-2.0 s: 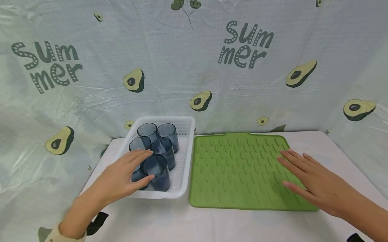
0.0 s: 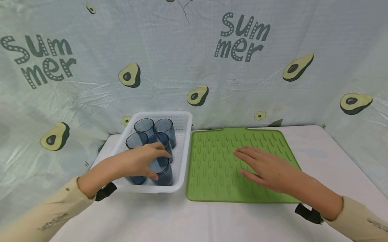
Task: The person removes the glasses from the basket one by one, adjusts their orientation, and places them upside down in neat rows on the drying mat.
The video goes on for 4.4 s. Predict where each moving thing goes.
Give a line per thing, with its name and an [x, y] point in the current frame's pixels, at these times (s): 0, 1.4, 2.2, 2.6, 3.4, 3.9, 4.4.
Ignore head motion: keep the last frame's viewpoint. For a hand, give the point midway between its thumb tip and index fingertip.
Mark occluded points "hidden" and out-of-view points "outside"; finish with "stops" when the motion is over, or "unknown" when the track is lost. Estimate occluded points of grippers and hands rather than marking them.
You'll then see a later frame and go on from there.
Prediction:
blue translucent drinking glass: [161, 171] [160, 144] [184, 139] [192, 146] [201, 142] [209, 138] [212, 141]
left hand: [162, 169] [154, 139] [164, 131] [170, 137] [175, 142] [154, 141] [132, 146]
right hand: [234, 162] [214, 153] [203, 142] [206, 147] [209, 134] [214, 127] [210, 129]

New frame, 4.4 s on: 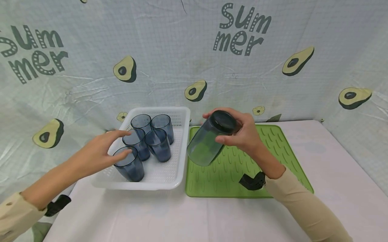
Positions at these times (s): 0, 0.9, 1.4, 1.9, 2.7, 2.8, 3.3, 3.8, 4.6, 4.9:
blue translucent drinking glass: [212, 138] [217, 135] [219, 135] [219, 135] [216, 134] [215, 134] [209, 138] [206, 134] [204, 133] [204, 129]
blue translucent drinking glass: [129, 165] [129, 165] [131, 165] [134, 165] stops
left hand: [129, 143] [128, 158] [130, 161] [132, 164] stops
right hand: [210, 126] [210, 124] [211, 124] [212, 125] [209, 124] [209, 125] [203, 130] [200, 127] [198, 125] [197, 122]

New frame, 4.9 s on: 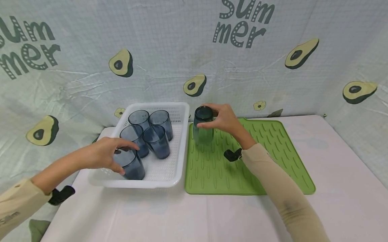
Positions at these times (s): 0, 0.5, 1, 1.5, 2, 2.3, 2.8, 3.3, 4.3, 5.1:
blue translucent drinking glass: [129, 163] [129, 163] [129, 163] [129, 163] [129, 163] [129, 163] [129, 163] [129, 163] [125, 159] [131, 149]

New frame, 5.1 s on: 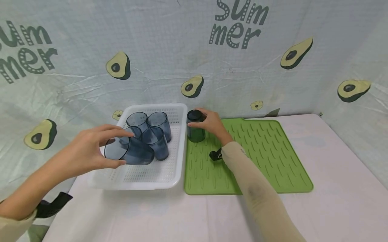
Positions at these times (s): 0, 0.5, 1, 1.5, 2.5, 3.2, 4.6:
blue translucent drinking glass: [129, 151] [134, 149] [142, 146] [150, 141] [157, 142] [159, 139] [160, 127]
left hand: [127, 151] [129, 148] [134, 143] [137, 138] [143, 138] [141, 137] [138, 128]
right hand: [189, 117] [189, 117] [189, 116] [188, 117] [188, 114] [186, 126] [175, 119]

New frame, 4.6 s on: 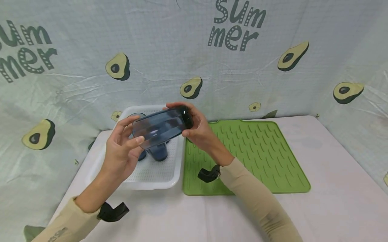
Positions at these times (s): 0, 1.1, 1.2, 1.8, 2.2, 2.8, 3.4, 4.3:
blue translucent drinking glass: [162, 126] [183, 126] [184, 126] [195, 127] [202, 126] [209, 126] [213, 127] [217, 126]
blue translucent drinking glass: [157, 149] [157, 149] [157, 149] [157, 149] [157, 149] [157, 149] [157, 149] [164, 138]
left hand: [139, 127] [147, 133] [144, 133] [136, 134] [140, 136] [146, 133] [152, 135] [156, 139]
right hand: [177, 118] [187, 117] [188, 118] [197, 120] [201, 120] [208, 120] [211, 120] [215, 118]

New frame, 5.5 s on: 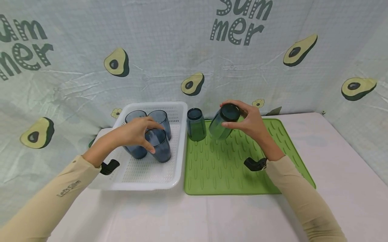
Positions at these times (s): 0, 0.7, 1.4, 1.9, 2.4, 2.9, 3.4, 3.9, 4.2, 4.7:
blue translucent drinking glass: [224, 122] [224, 123] [221, 122] [220, 123] [219, 124] [217, 125] stops
right hand: [220, 114] [220, 115] [216, 115] [214, 116] [212, 116] stops

